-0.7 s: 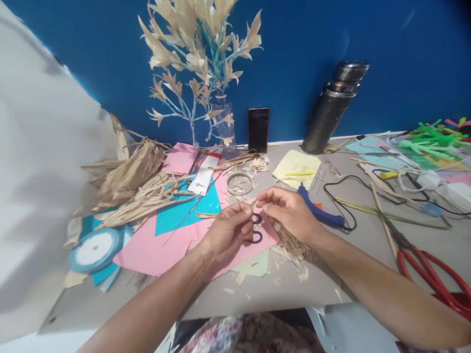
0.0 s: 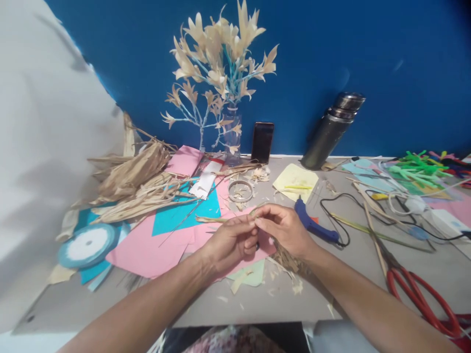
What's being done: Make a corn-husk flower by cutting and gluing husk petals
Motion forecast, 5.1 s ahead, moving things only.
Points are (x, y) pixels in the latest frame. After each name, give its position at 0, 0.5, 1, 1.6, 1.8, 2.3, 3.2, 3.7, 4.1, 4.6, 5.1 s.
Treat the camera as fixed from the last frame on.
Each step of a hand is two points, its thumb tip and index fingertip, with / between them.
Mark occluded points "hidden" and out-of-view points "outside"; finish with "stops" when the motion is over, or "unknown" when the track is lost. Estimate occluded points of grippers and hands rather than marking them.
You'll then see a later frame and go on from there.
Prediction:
small corn-husk petal: (255, 222) (254, 221) (255, 226) (253, 225) (254, 223) (256, 220) (273, 194) (268, 180) hidden hidden hidden
left hand: (259, 224)/(257, 225) (260, 228)/(257, 233) (258, 229)/(255, 239) (257, 227)/(255, 230) (257, 226)/(256, 228) (258, 224)/(257, 233) (251, 210)/(245, 217) (222, 197)/(216, 204) (210, 196)/(213, 198) (213, 201)/(218, 199) (227, 214)/(231, 218)
right hand: (256, 221)/(255, 221) (256, 222)/(257, 224) (256, 225)/(254, 226) (255, 227)/(251, 222) (255, 224)/(253, 222) (257, 220)/(259, 227) (272, 192)/(272, 197) (273, 184)/(270, 183) (251, 207)/(256, 217) (239, 214)/(243, 220) (245, 213)/(247, 218)

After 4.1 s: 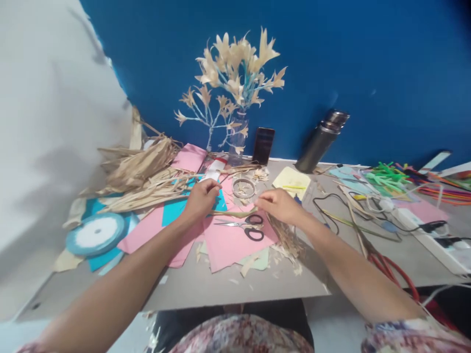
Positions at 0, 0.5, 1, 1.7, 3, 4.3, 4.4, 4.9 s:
left hand: (219, 190)/(221, 191) (221, 194)/(225, 193) (234, 206)/(237, 211) (231, 212)/(233, 218) (244, 207)/(242, 209) (239, 205)/(241, 212) (239, 206)/(244, 211) (240, 207)/(242, 215)
right hand: (257, 200)/(260, 209) (243, 208)/(246, 213) (250, 206)/(252, 211) (249, 211)/(246, 216) (245, 207)/(246, 209) (245, 210)/(243, 214) stops

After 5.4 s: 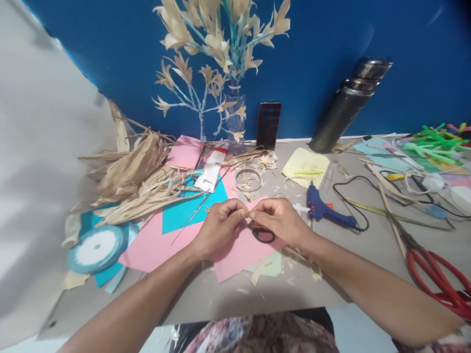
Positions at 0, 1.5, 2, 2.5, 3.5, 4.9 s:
left hand: (249, 210)/(245, 222) (250, 215)/(253, 218) (251, 215)/(254, 219) (253, 214)/(250, 216) (253, 212)/(246, 220) (250, 209)/(253, 222)

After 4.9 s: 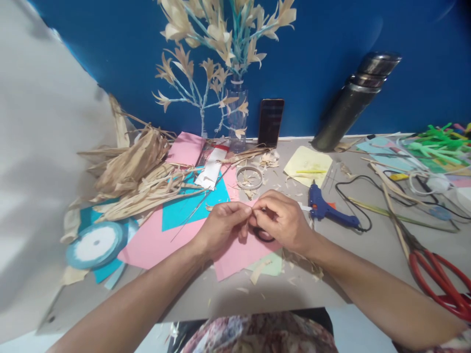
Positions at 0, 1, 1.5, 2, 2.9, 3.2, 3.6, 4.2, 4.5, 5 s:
left hand: (251, 207)/(254, 221) (250, 211)/(248, 221) (252, 211)/(252, 220) (251, 208)/(246, 214) (254, 218)/(255, 225) (250, 214)/(253, 222) (247, 211)/(252, 215) (248, 211)/(241, 212) (251, 218)/(242, 218) (250, 210)/(245, 209)
right hand: (258, 210)/(256, 216) (261, 205)/(259, 206) (254, 207)/(257, 212) (256, 204)/(257, 207) (259, 209)/(259, 215) (257, 208)/(257, 215) (257, 219)/(255, 225) (258, 211)/(256, 218) (255, 215)/(248, 207) (254, 213)/(254, 218)

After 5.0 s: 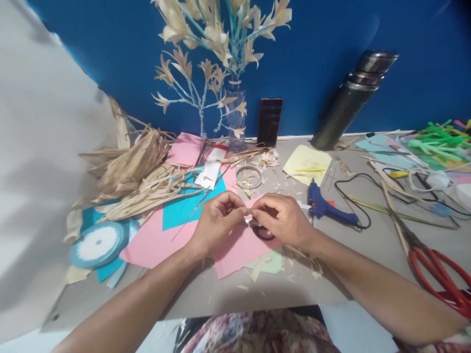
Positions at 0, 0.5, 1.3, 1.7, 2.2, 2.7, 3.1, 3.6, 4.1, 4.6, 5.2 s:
left hand: (249, 209)/(244, 208) (249, 200)/(256, 198) (249, 203)/(242, 210) (248, 202)/(253, 199) (248, 202)/(249, 205) (248, 204)/(242, 211) (250, 204)/(242, 213) (250, 205)/(240, 214) (249, 202)/(246, 210) (246, 201)/(252, 200) (251, 207)/(251, 207)

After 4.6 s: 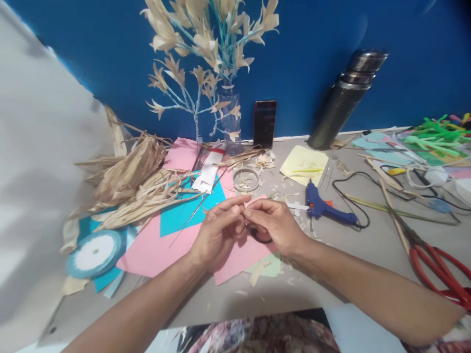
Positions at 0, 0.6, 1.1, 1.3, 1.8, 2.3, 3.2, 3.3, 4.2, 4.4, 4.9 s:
small corn-husk petal: (244, 209) (245, 213) (245, 218) (245, 221) (247, 213) (247, 215) (246, 215) (246, 216) (248, 215) (248, 215) (246, 212)
left hand: (241, 205)/(248, 204) (247, 211)/(247, 211) (249, 214)/(238, 222) (250, 216)/(238, 222) (247, 210)/(246, 212) (248, 212)/(243, 224) (246, 216)/(243, 222) (247, 217)/(243, 223) (251, 214)/(246, 224) (252, 214)/(247, 223) (249, 212)/(242, 219)
right hand: (243, 211)/(247, 219) (243, 216)/(248, 223) (244, 221)/(244, 225) (243, 226)/(244, 226) (251, 217)/(250, 222) (253, 218)/(251, 223) (247, 216)/(246, 213) (247, 217)/(247, 215) (248, 215)/(250, 216) stops

